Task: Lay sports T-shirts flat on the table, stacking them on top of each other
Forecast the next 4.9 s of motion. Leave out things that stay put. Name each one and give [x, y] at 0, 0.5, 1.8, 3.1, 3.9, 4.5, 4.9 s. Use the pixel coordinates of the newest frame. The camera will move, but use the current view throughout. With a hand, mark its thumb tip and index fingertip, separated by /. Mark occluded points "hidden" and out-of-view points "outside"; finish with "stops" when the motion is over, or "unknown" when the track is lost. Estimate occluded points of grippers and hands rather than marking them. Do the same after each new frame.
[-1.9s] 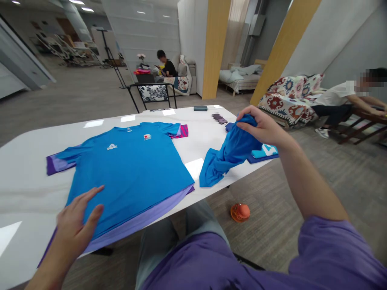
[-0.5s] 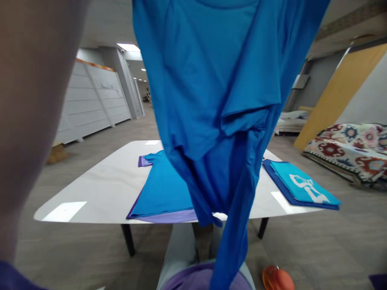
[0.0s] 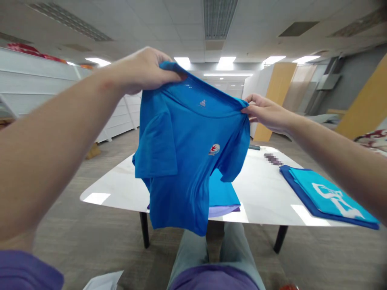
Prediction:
blue T-shirt with white PEAK logo: [189, 149] [220, 183] [192, 162] [196, 171] [197, 175] [198, 180] [196, 178]
left hand: [181, 74]/[175, 78] [170, 148]/[162, 150] [176, 119]/[166, 122] [162, 193]/[157, 196] [154, 202]/[149, 206] [167, 158]/[163, 160] [164, 154]/[160, 157]
right hand: [235, 111]/[239, 110] [244, 124]/[247, 121] [217, 115]/[224, 114] [231, 190]/[235, 194] [239, 201]/[243, 204] [223, 155]/[226, 157] [223, 154]/[225, 154]

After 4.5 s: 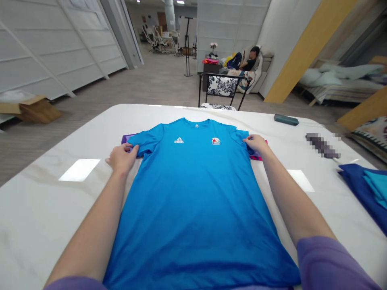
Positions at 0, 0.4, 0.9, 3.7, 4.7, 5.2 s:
blue T-shirt with white PEAK logo: [198, 185] [193, 180] [197, 185] hidden hidden hidden
turquoise T-shirt with green logo and white print: [377, 185] [377, 185] [377, 185] [309, 201] [380, 74] [185, 133]
left hand: [140, 146]/[133, 149] [131, 140]/[124, 143] [163, 153]/[158, 142] [157, 260]/[159, 225] unknown
right hand: [244, 140]/[248, 142] [245, 139]/[249, 139] [247, 140]/[253, 136] outside unknown

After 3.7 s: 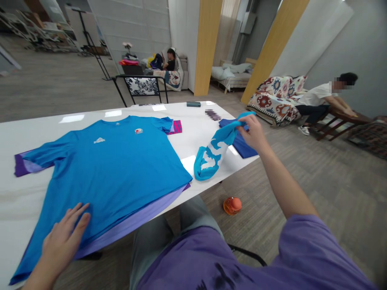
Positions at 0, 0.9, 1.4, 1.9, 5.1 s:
turquoise T-shirt with green logo and white print: [216, 149] [177, 63] [50, 122] [73, 142] hidden
left hand: [90, 217]/[88, 200] [18, 152]/outside unknown
right hand: [236, 126]/[236, 123] outside unknown

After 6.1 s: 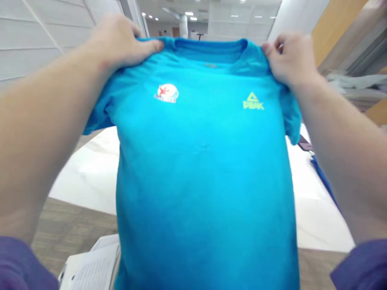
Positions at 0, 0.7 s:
left hand: [146, 46]/[123, 68] [182, 117]/[178, 116]
right hand: [268, 32]/[276, 50] [220, 118]/[224, 120]

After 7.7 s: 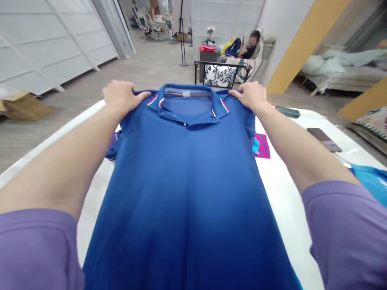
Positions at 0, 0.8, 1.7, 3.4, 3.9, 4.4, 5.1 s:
royal blue polo shirt: [189, 185] [189, 194] [186, 197] [170, 197] stops
blue gradient sports jersey: [372, 179] [372, 179] [372, 179] outside outside hidden hidden
right hand: [229, 89]/[244, 96] [250, 132]/[255, 132] [257, 137]/[261, 126] outside outside unknown

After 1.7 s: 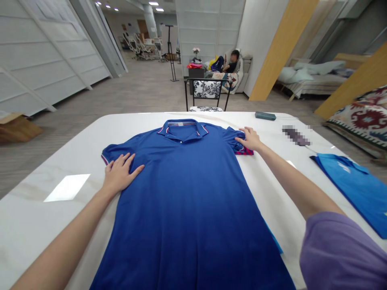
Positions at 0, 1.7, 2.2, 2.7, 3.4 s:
royal blue polo shirt: [184, 193] [170, 193] stops
blue gradient sports jersey: [358, 185] [321, 216] [344, 212] outside hidden
right hand: [238, 138]/[241, 129] [364, 210]/[360, 194] outside/[381, 185] unknown

